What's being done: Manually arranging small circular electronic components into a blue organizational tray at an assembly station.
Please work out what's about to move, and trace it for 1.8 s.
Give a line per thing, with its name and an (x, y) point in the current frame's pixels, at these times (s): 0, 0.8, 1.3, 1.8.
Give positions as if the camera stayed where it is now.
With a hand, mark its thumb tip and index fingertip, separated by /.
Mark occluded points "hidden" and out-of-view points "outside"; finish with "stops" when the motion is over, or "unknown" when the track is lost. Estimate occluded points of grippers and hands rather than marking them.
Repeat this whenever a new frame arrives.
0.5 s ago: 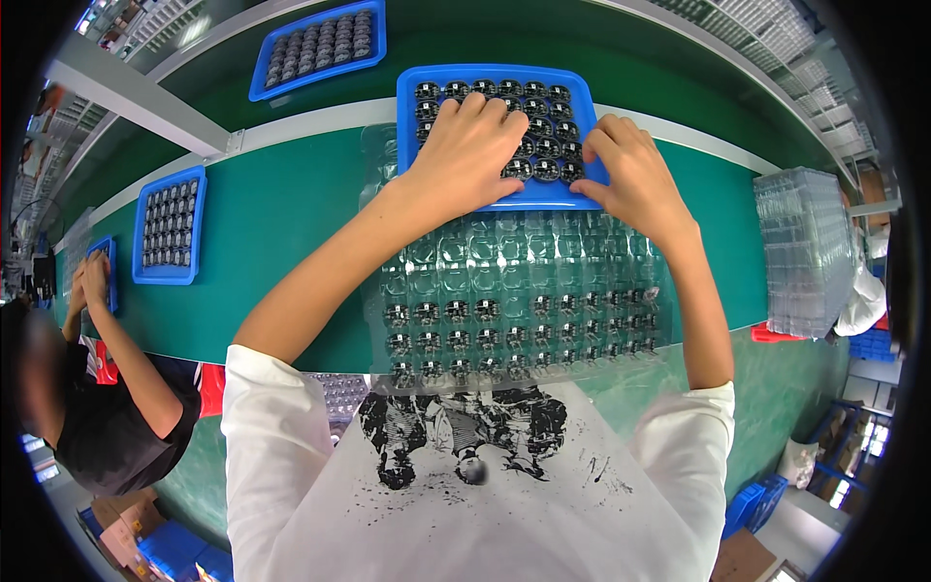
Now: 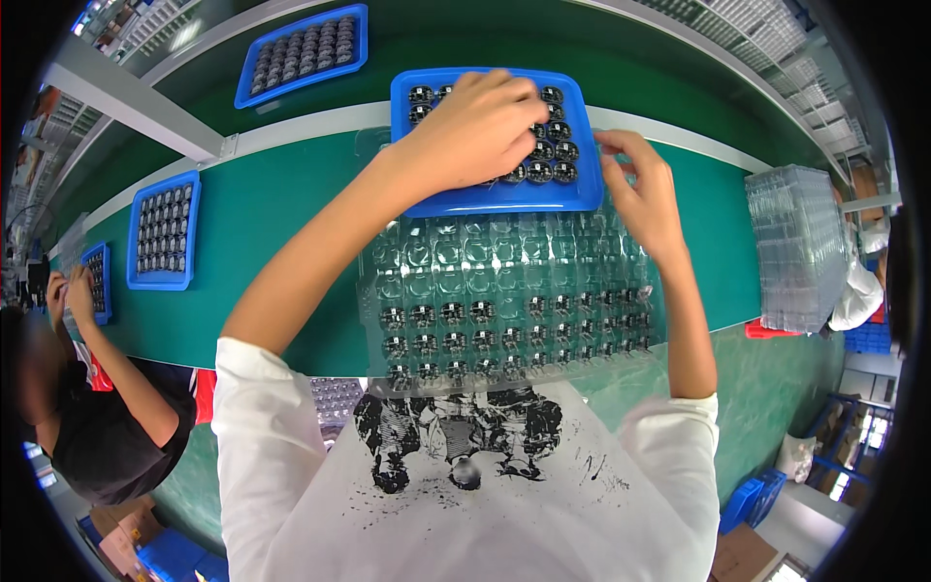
left hand: (533, 134)/(537, 124) (548, 107)/(547, 115) (448, 114)/(453, 90) (407, 158)/(400, 174)
right hand: (605, 161)/(598, 136) (593, 151)/(581, 135) (633, 149)/(604, 131) (593, 149)/(595, 160)

